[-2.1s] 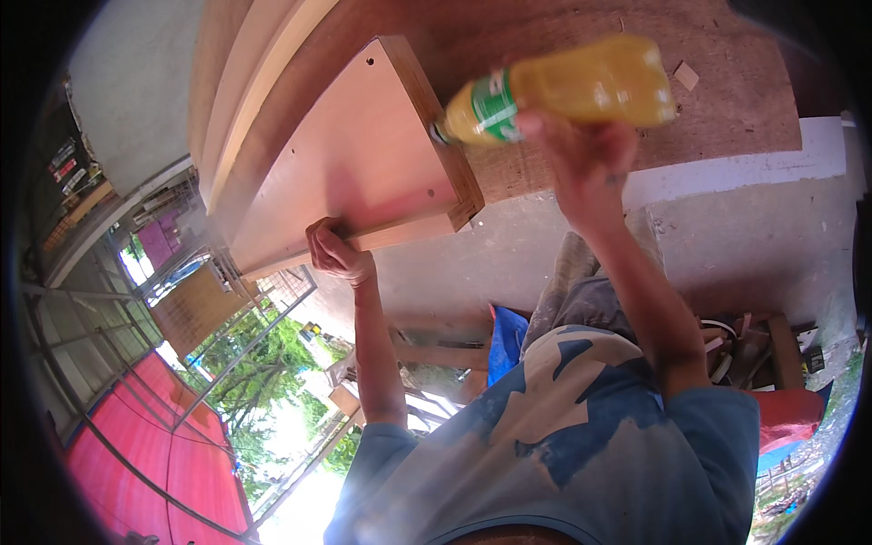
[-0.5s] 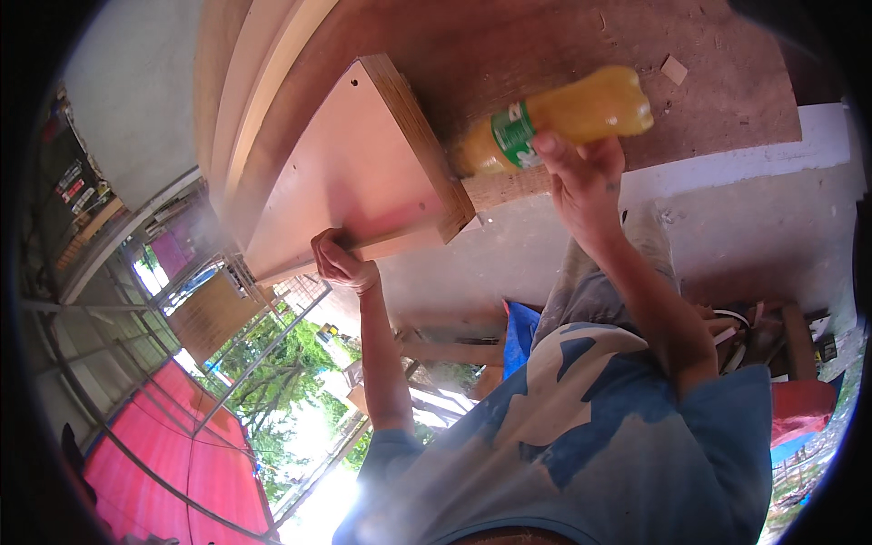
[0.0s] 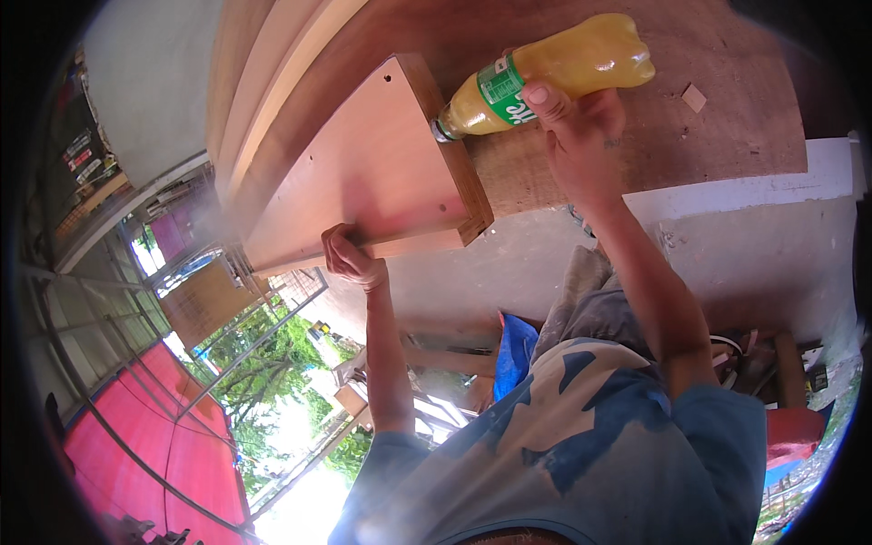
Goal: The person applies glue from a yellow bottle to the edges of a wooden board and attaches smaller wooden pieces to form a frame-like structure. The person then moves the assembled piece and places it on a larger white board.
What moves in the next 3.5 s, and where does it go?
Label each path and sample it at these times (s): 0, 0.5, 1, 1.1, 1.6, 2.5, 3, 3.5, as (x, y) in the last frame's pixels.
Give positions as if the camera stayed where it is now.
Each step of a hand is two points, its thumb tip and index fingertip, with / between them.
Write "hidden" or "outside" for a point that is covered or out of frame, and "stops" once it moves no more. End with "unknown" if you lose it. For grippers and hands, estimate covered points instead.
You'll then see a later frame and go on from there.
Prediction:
Sprite bottle of yellow glue: (542, 76) (497, 13) (502, 11) (489, 10) (502, 5) outside (547, 54) (579, 122)
right hand: (522, 73)/(526, 51) (489, 22)/outside outside outside (498, 15)/outside outside (519, 70)/(520, 50) (547, 146)/(550, 123)

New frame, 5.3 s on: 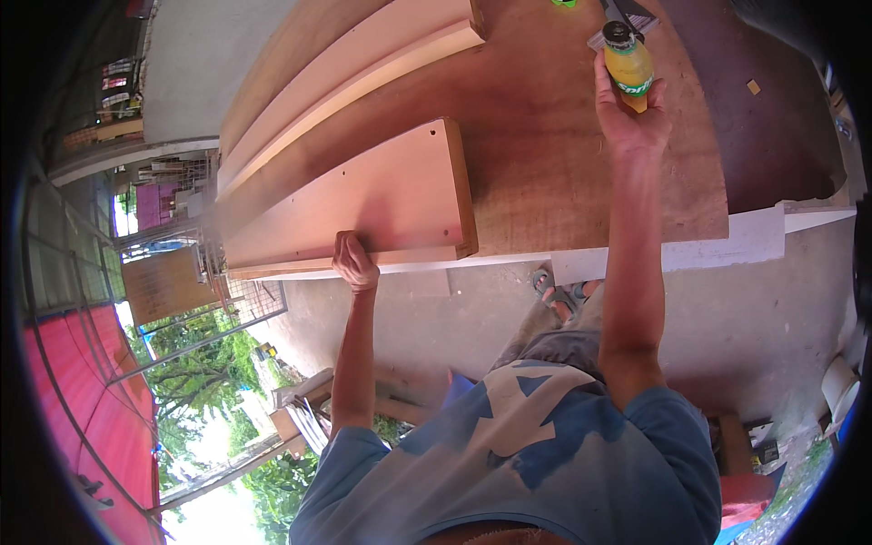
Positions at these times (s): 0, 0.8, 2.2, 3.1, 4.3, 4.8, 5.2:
Sprite bottle of yellow glue: (628, 68) (639, 87) stops
right hand: (660, 81)/(631, 55) (571, 115)/(550, 96) (498, 130)/(464, 121) (464, 282)/(477, 235) (503, 242)/(480, 230) (503, 289)/(483, 246) (560, 279)/(561, 254)

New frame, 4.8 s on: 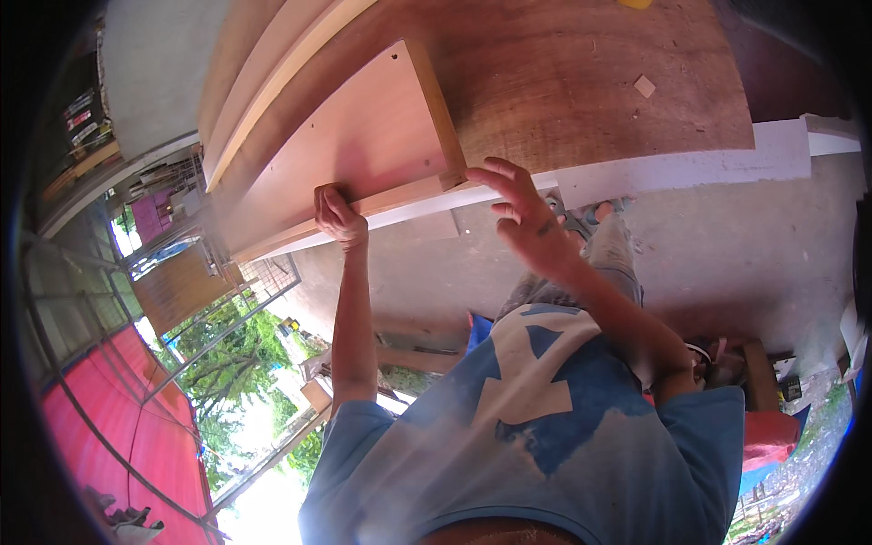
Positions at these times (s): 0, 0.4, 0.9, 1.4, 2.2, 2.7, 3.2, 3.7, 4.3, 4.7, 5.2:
wide wooden board with holes and edge strip: (343, 153) (348, 158) (373, 173) (371, 171) (373, 166) (362, 166) (343, 161) (337, 163) (330, 72) stops
left hand: (328, 190)/(343, 190) (327, 195)/(346, 195) (325, 212)/(345, 200) (327, 206)/(345, 196) (327, 206)/(345, 193) (324, 212)/(342, 202) (323, 190)/(341, 191) (341, 198)/(344, 189) (472, 219)/(450, 208) (543, 361)/(550, 363) (564, 376)/(567, 371)
right hand: (505, 227)/(474, 180) (570, 208)/(567, 178) (640, 141)/(638, 116) (499, 173)/(456, 170) (509, 213)/(479, 185) (567, 233)/(540, 194) (744, 166)/(734, 123) (733, 179)/(735, 144) (699, 103)/(667, 96) (428, 415)/(388, 330) outside

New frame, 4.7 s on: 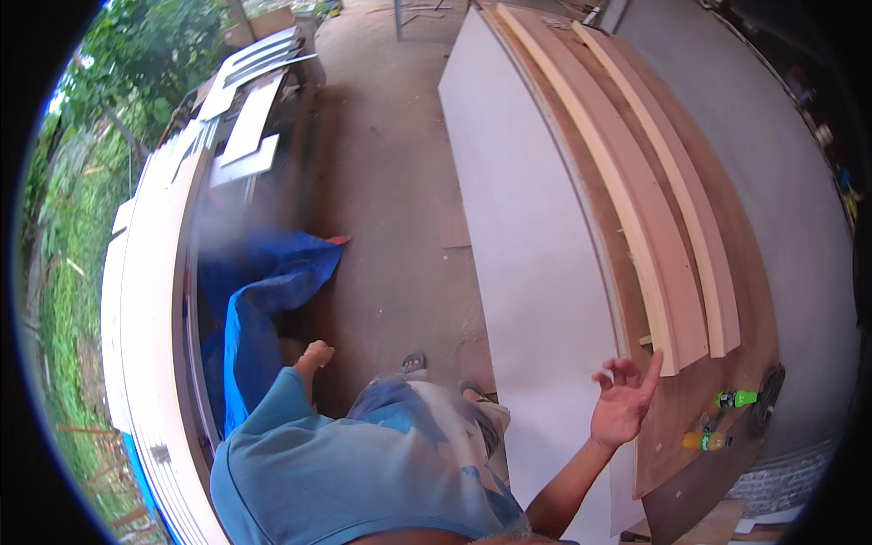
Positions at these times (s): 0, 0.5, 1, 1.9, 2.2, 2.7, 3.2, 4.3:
left hand: (329, 353)/(324, 360) (325, 385)/(324, 384) (344, 437)/(344, 441) (340, 314)/(340, 318) (377, 320)/(375, 321) (348, 315)/(344, 325) (359, 294)/(359, 303) (340, 185)/(338, 195)
right hand: (643, 400)/(655, 348) outside/(231, 135) (490, 360)/(252, 105) (468, 494)/(463, 497) (472, 436)/(480, 438) (510, 350)/(516, 351) (545, 217)/(537, 218) (511, 196)/(507, 201)

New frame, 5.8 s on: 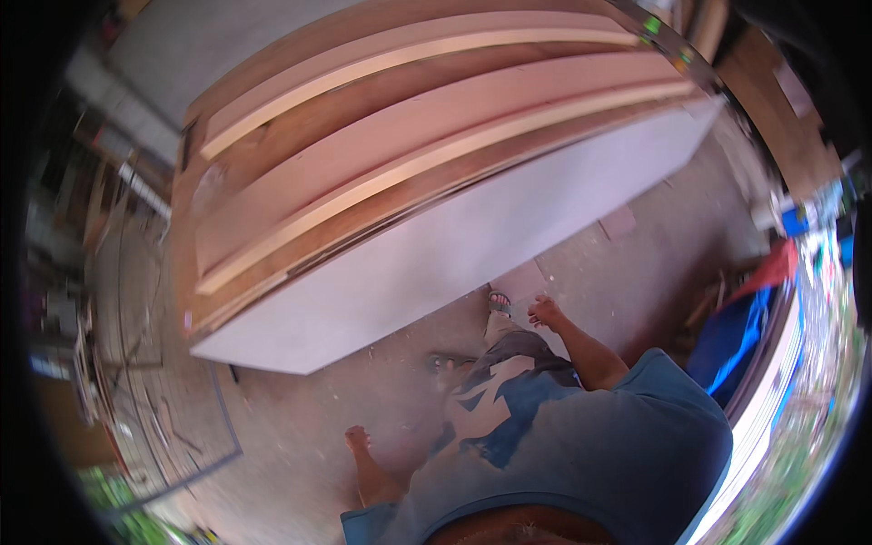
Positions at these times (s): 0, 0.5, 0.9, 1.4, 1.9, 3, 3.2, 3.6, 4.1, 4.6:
left hand: (361, 420)/(363, 423) (386, 256)/(383, 246) (407, 174)/(398, 156) (482, 138)/(473, 121) (508, 128)/(505, 108) (508, 122)/(506, 100) (510, 132)/(507, 110) (496, 129)/(491, 112) (533, 103)/(522, 101) (560, 93)/(544, 85)
right hand: (531, 307)/(534, 300) (558, 368)/(556, 369) (553, 330)/(548, 331) (593, 280)/(592, 279) (578, 340)/(578, 340) (570, 377)/(573, 379) (539, 409)/(540, 411) (568, 375)/(564, 376) (619, 344)/(621, 344) (611, 341)/(610, 341)

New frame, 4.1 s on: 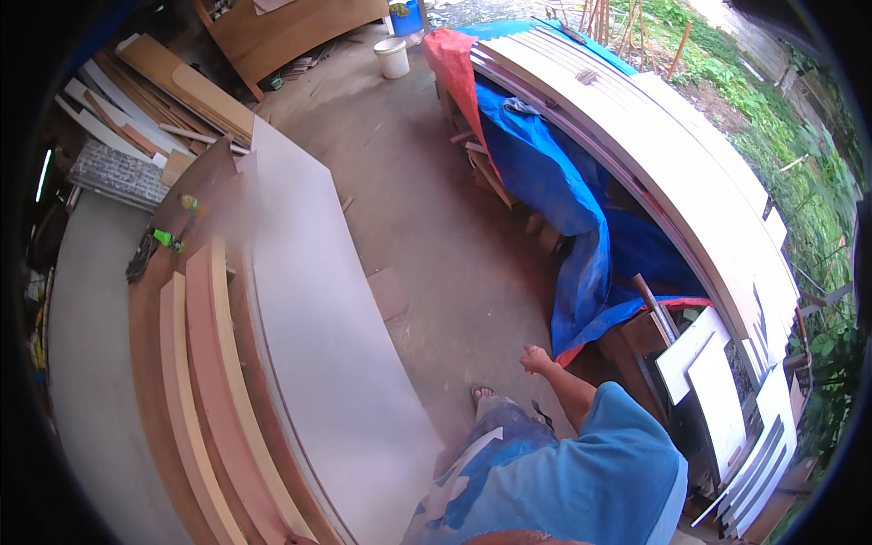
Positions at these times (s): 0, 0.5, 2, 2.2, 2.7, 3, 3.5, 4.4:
wide wooden board with holes and edge strip: (229, 402) (229, 402) (241, 436) (215, 424) (217, 379) (256, 305) (382, 212) (369, 139)
left hand: (277, 507)/(277, 509) (260, 482)/(254, 486) (256, 504)/(248, 501) (240, 524)/(240, 528) (218, 512)/(230, 524) (221, 442)/(227, 462) (327, 344)/(333, 360) (348, 168)/(339, 202)
right hand: (523, 361)/(523, 350) (518, 364)/(518, 359) (283, 435)/(274, 447) (260, 442)/(250, 450) (278, 471)/(271, 497) (295, 410)/(285, 444) (405, 285)/(382, 312) (397, 171)/(377, 186)

